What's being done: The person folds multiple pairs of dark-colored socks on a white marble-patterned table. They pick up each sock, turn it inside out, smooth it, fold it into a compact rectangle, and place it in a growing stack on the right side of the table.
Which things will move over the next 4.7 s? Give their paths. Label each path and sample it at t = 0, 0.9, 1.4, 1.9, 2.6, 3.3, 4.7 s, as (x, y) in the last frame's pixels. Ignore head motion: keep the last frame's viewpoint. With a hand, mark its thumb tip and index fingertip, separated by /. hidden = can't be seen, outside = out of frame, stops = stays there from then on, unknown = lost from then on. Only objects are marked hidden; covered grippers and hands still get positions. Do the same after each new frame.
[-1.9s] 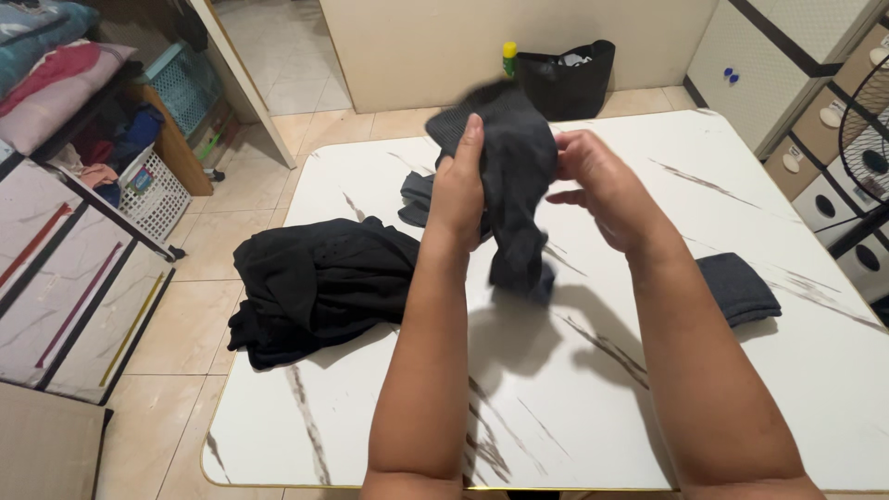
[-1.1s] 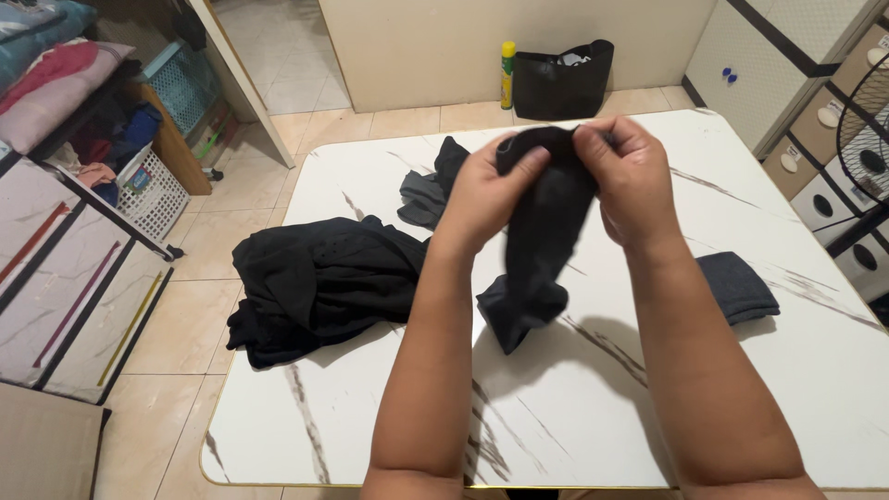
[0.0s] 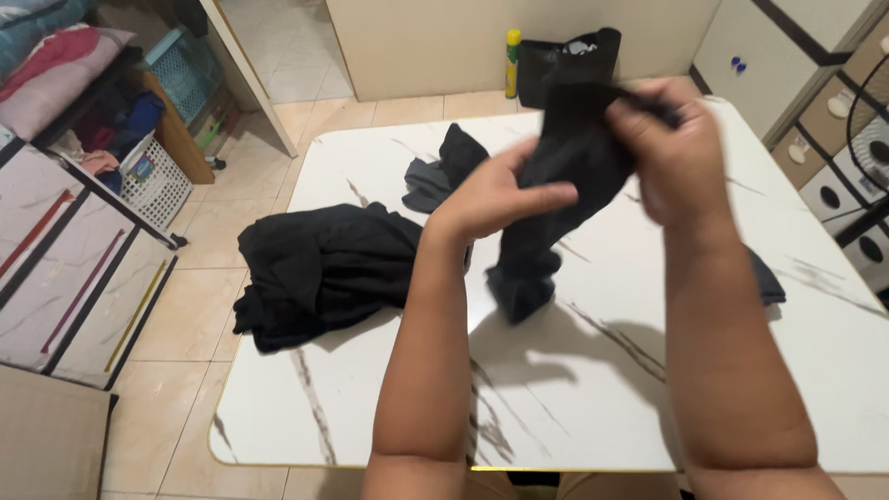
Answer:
dark gray long sock: (553, 194) (616, 270) (622, 270) (607, 257) (607, 260) (589, 271) (589, 271)
dark gray ribbed-cuff sock: (426, 183) (426, 183) (426, 183) (426, 183) (426, 183) (426, 183) (506, 152)
left hand: (570, 194)/(568, 153) (519, 283)/(509, 260) (571, 285)/(574, 276) (569, 284)/(586, 268) (584, 296)/(592, 262) (504, 233)/(509, 204) (509, 124)/(516, 108)
right hand: (619, 110)/(629, 99) (702, 205)/(718, 193) (617, 242)/(622, 236) (606, 240)/(607, 237) (595, 245)/(597, 222) (548, 260)/(560, 224) (565, 226)/(564, 206)

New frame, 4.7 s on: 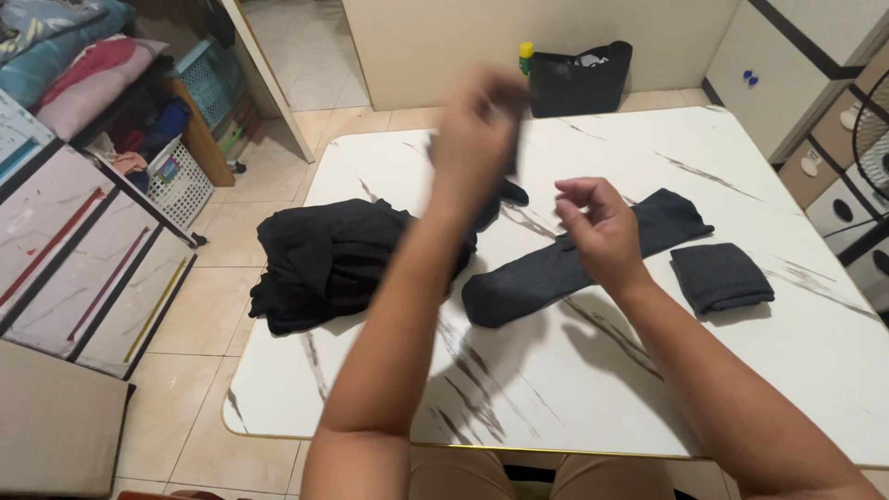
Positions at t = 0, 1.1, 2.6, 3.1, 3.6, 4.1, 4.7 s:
dark gray ribbed-cuff sock: (503, 139) (537, 206) (582, 222) (649, 190) (584, 204) (536, 214) (537, 217)
left hand: (505, 112)/(511, 98) (530, 197)/(537, 201) (562, 256)/(558, 207) (475, 192)/(474, 186) (494, 183)/(489, 173) (537, 216)/(525, 209) (531, 211)/(525, 201)
right hand: (560, 209)/(559, 191) (566, 210)/(560, 207) (658, 192)/(623, 185) (836, 155)/(813, 176) (695, 165)/(668, 158) (548, 238)/(540, 229) (551, 230)/(547, 225)

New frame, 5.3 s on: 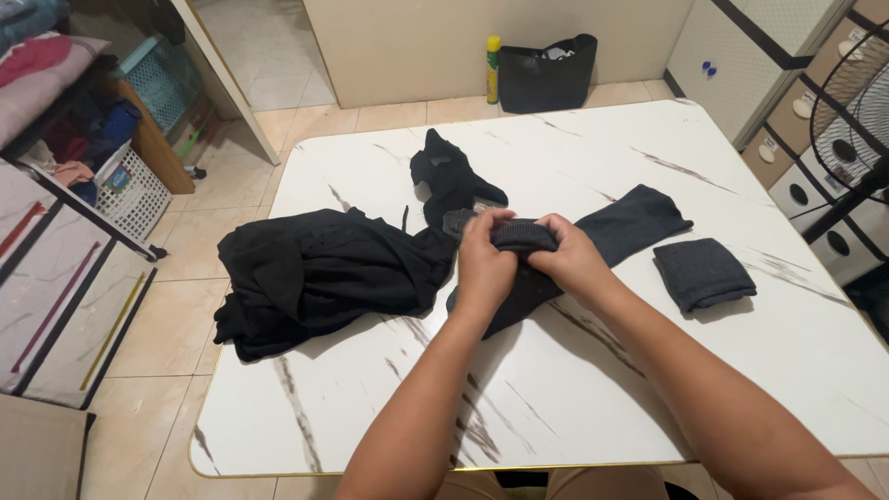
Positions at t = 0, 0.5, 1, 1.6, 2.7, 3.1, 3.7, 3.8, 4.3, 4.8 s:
dark gray ribbed-cuff sock: (518, 236) (531, 233) (531, 235) (521, 233) (544, 211) (545, 225) (554, 227) (555, 230) (552, 218) (531, 215)
left hand: (501, 251)/(511, 216) (528, 251)/(524, 226) (534, 241)/(537, 226) (518, 240)/(517, 217) (515, 208)/(512, 184) (548, 232)/(538, 211) (556, 234)/(549, 216) (551, 242)/(539, 219) (551, 236)/(549, 212) (517, 230)/(515, 204)
right hand: (531, 256)/(528, 240) (543, 245)/(554, 238) (549, 234)/(547, 218) (537, 243)/(528, 230) (557, 236)/(566, 208) (569, 230)/(556, 215) (564, 223)/(570, 225) (563, 224)/(569, 224) (561, 216)/(565, 202) (543, 229)/(545, 225)

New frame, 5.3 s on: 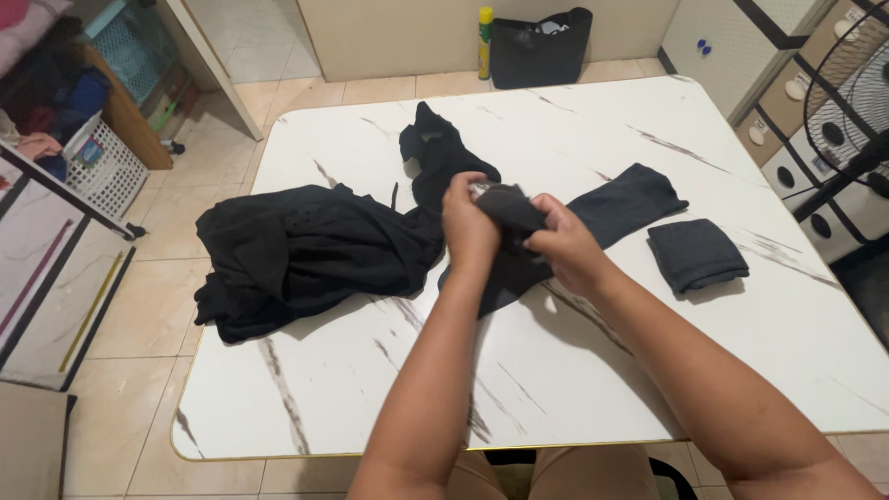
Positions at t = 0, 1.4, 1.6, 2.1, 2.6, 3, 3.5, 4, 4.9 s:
dark gray ribbed-cuff sock: (511, 214) (567, 184) (580, 178) (576, 188) (579, 188) (570, 193) (512, 187) (543, 215) (563, 206)
left hand: (483, 192)/(478, 176) (500, 182)/(516, 188) (511, 185)/(507, 193) (530, 197)/(535, 197) (536, 200)/(534, 198) (537, 209)/(537, 199) (355, 177)/(364, 165) (388, 158)/(393, 152) (526, 188)/(514, 174)
right hand: (526, 243)/(521, 215) (577, 212)/(557, 188) (608, 191)/(581, 169) (579, 211)/(560, 188) (588, 201)/(569, 182) (580, 208)/(563, 187) (654, 146)/(649, 163) (705, 139)/(729, 136) (595, 176)/(602, 175)

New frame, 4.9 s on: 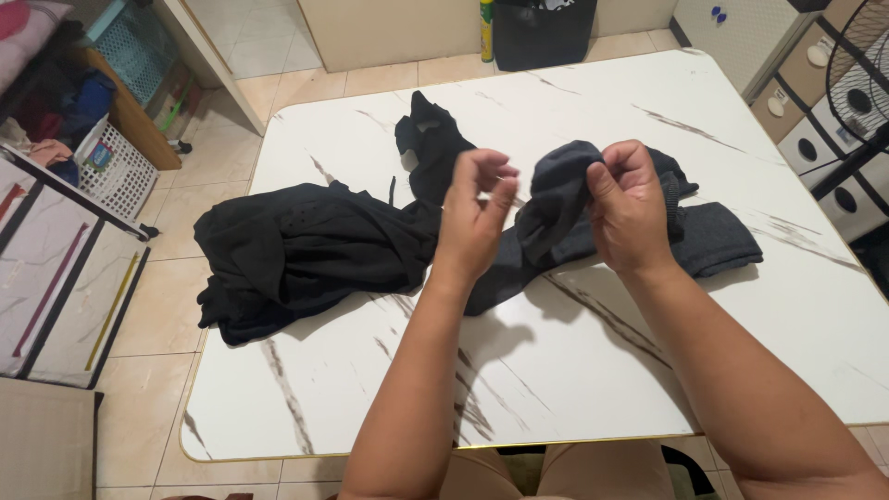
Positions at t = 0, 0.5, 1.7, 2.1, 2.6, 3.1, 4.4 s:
dark gray ribbed-cuff sock: (563, 197) (559, 205) (561, 211) (525, 228) (544, 168) (543, 164) (508, 208)
left hand: (522, 180)/(510, 166) (531, 189)/(529, 186) (527, 183)/(521, 181) (515, 178)/(507, 195) (488, 93)/(502, 86) (489, 70)/(496, 63) (464, 116)/(486, 120)
right hand: (596, 165)/(604, 163) (579, 182)/(586, 177) (600, 160)/(586, 172) (542, 225)/(543, 228) (557, 129)/(561, 146) (565, 65)/(564, 88) (549, 155)/(514, 170)

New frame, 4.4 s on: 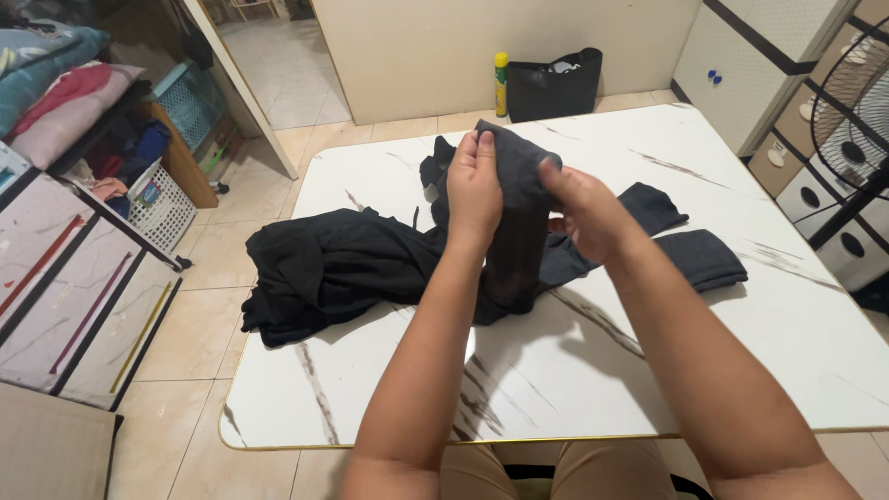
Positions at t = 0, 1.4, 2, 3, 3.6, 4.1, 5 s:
dark gray ribbed-cuff sock: (520, 208) (543, 209) (517, 210) (555, 209) (564, 189) (553, 183) (531, 199)
left hand: (486, 135)/(503, 140) (477, 145)/(499, 156) (508, 149)/(514, 166) (510, 194)/(516, 190) (504, 213)/(495, 205) (456, 190)/(489, 203) (416, 186)/(427, 186)
right hand: (552, 164)/(524, 179) (596, 142)/(567, 142) (557, 183)/(535, 192) (581, 160)/(561, 163) (603, 163)/(583, 152) (586, 166)/(579, 143) (640, 162)/(617, 156)

